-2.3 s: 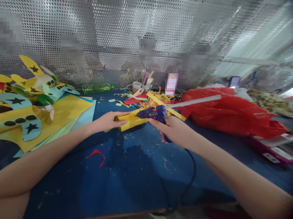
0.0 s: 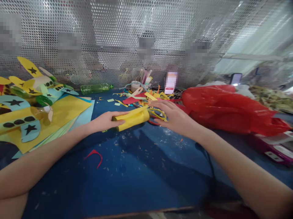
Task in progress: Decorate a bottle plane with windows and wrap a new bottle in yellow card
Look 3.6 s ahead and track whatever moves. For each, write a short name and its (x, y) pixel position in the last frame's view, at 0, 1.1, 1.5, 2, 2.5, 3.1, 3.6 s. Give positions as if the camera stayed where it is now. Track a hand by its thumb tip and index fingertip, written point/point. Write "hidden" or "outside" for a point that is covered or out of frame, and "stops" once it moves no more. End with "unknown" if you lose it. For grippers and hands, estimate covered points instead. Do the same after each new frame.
left hand: (126, 122)/(129, 112) (126, 120)/(129, 112) (126, 121)/(130, 112) (125, 121)/(130, 114) (125, 123)/(132, 117) (127, 131)/(133, 121) unknown
right hand: (155, 119)/(148, 106) (142, 114)/(138, 107) (142, 115)/(138, 108) (142, 115)/(141, 112) (143, 115)/(141, 114) (144, 117)/(142, 117) (145, 118)/(136, 109)

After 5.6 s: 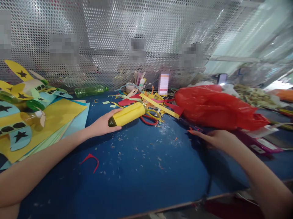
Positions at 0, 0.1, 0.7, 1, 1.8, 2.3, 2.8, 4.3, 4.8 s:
green bottle wrapped in yellow card: (128, 114) (127, 114) (128, 117) (131, 119) (127, 122) (127, 123) (127, 122) (131, 118) (132, 119)
blue hot glue gun: hidden (201, 131) (207, 119) (176, 124) (140, 120) (139, 118) (143, 115) (186, 110) hidden
left hand: (121, 128)/(122, 109) (121, 127)/(121, 109) (122, 129)/(123, 111) (126, 132)/(126, 113) (125, 131)/(127, 114) (126, 131)/(126, 114) (126, 131)/(126, 114) (126, 131)/(126, 114) (125, 132)/(124, 117)

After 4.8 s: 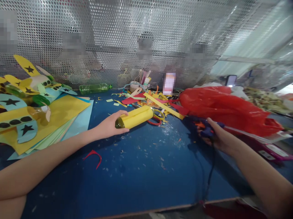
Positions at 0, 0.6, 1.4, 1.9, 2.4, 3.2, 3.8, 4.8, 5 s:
left hand: (129, 130)/(128, 115) (127, 129)/(128, 114) (126, 128)/(130, 116) (126, 128)/(130, 118) (126, 127)/(128, 119) (126, 127)/(127, 119) (125, 126)/(123, 115) (117, 112)/(114, 107) (118, 112)/(116, 110)

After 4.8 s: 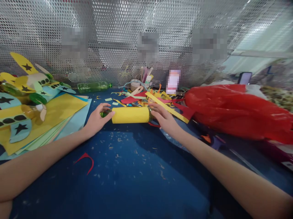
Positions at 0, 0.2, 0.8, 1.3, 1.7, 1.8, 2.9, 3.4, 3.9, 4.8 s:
green bottle wrapped in yellow card: (130, 115) (130, 115) (130, 115) (131, 114) (131, 115) (131, 115) (132, 117) (132, 118) (132, 117) (133, 105)
left hand: (114, 112)/(111, 107) (114, 113)/(113, 109) (115, 114)/(113, 109) (118, 117)/(115, 107) (118, 119)/(115, 109) (118, 120)/(115, 109) (119, 123)/(121, 110) (118, 123)/(126, 116) (119, 124)/(120, 115) (114, 114)/(105, 97)
right hand: (151, 110)/(147, 105) (151, 111)/(146, 105) (150, 111)/(146, 104) (144, 119)/(147, 102) (143, 120)/(147, 103) (143, 120)/(147, 103) (142, 125)/(137, 112) (140, 128)/(133, 118) (141, 125)/(139, 117) (143, 116)/(147, 107)

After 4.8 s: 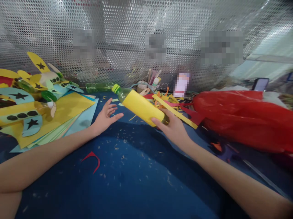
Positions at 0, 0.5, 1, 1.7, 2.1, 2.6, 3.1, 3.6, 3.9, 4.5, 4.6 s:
green bottle wrapped in yellow card: (141, 107) (127, 118) (125, 118) (125, 121) (126, 120) (126, 118) (125, 114) (124, 110) (118, 105) (114, 101) (114, 102)
left hand: (122, 115)/(113, 98) (130, 121)/(134, 117) (129, 122)/(132, 117) (115, 105)/(121, 103) (115, 108)/(122, 104) (106, 98)/(106, 98) unknown
right hand: (151, 118)/(154, 110) (145, 126)/(134, 122) (140, 135)/(134, 125) (139, 135)/(137, 124) (140, 134)/(137, 124) (148, 123)/(147, 116) (146, 128)/(144, 128) (144, 134)/(140, 132) (144, 134)/(139, 131) (141, 121)/(137, 115) (138, 115)/(135, 111)

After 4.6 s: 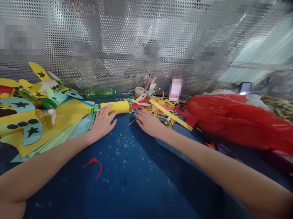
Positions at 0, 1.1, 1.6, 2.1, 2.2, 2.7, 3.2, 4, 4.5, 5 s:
green bottle wrapped in yellow card: (114, 108) (115, 112) (122, 116) (120, 116) stops
rounded red card strip: (138, 105) (155, 101) (152, 114) (124, 131) (122, 131) (126, 124) (128, 123) (133, 124) (136, 122) (135, 122)
left hand: (115, 119)/(117, 113) (114, 118)/(116, 107) (120, 121)/(123, 112) (120, 114)/(126, 117) (121, 118)/(126, 118) (121, 121)/(128, 121) (131, 133)/(132, 126) (131, 130)/(132, 127) (130, 127)/(130, 127) (129, 128)/(128, 128)
right hand: (137, 120)/(134, 116) (159, 100)/(162, 93) (157, 104)/(161, 96) (133, 144)/(127, 145) (131, 143)/(126, 143) (131, 134)/(133, 135) (131, 132)/(136, 135) (139, 122)/(141, 124) (142, 119)/(145, 123) (142, 119)/(145, 123)

